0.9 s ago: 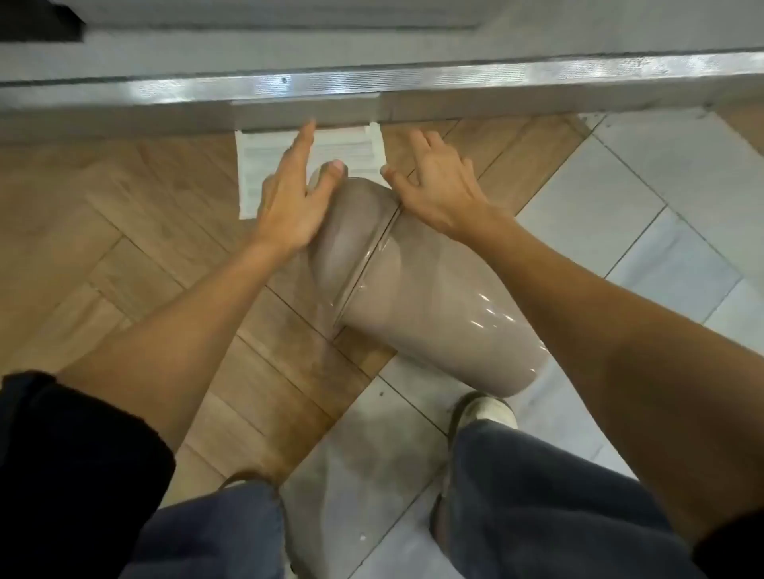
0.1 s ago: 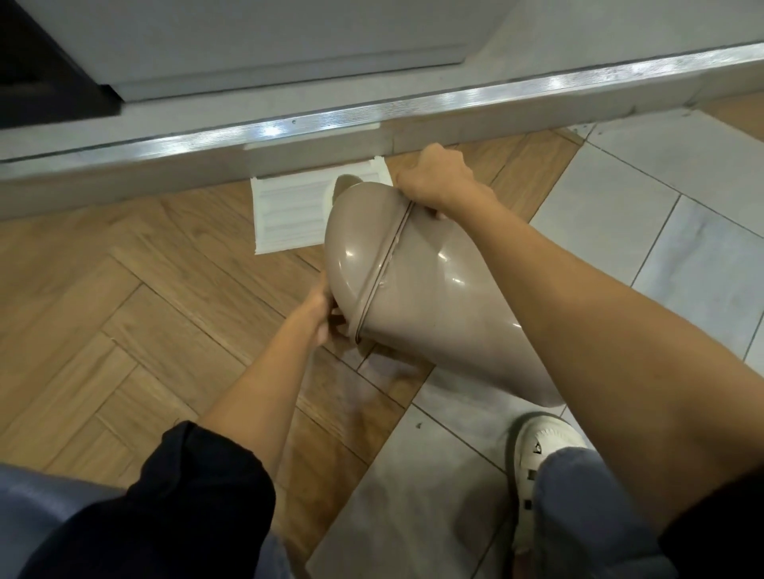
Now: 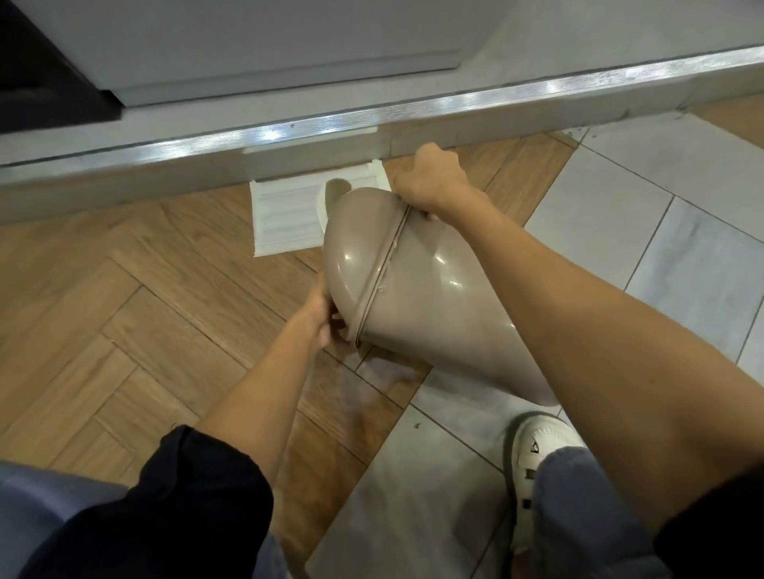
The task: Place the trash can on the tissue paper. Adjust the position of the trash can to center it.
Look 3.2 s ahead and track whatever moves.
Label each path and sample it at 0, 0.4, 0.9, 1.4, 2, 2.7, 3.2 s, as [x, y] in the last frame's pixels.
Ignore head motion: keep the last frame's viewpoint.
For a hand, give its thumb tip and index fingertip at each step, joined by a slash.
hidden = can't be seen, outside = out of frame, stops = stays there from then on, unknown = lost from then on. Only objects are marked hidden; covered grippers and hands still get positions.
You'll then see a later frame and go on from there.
beige trash can with white swing lid: [430, 295] [422, 246] [377, 209] [376, 203] [309, 182] [280, 136] [282, 110]
left hand: [340, 264]/[355, 298] [301, 206]/[331, 230] [277, 155]/[261, 163] [260, 172]/[257, 170] [191, 144]/[234, 147] [165, 88]/[211, 101] [173, 52]/[221, 100]
right hand: [407, 180]/[410, 185] [431, 117]/[435, 123] [467, 110]/[456, 132] [479, 82]/[462, 118] [345, 28]/[354, 92] outside/[329, 43] outside/[331, 20]

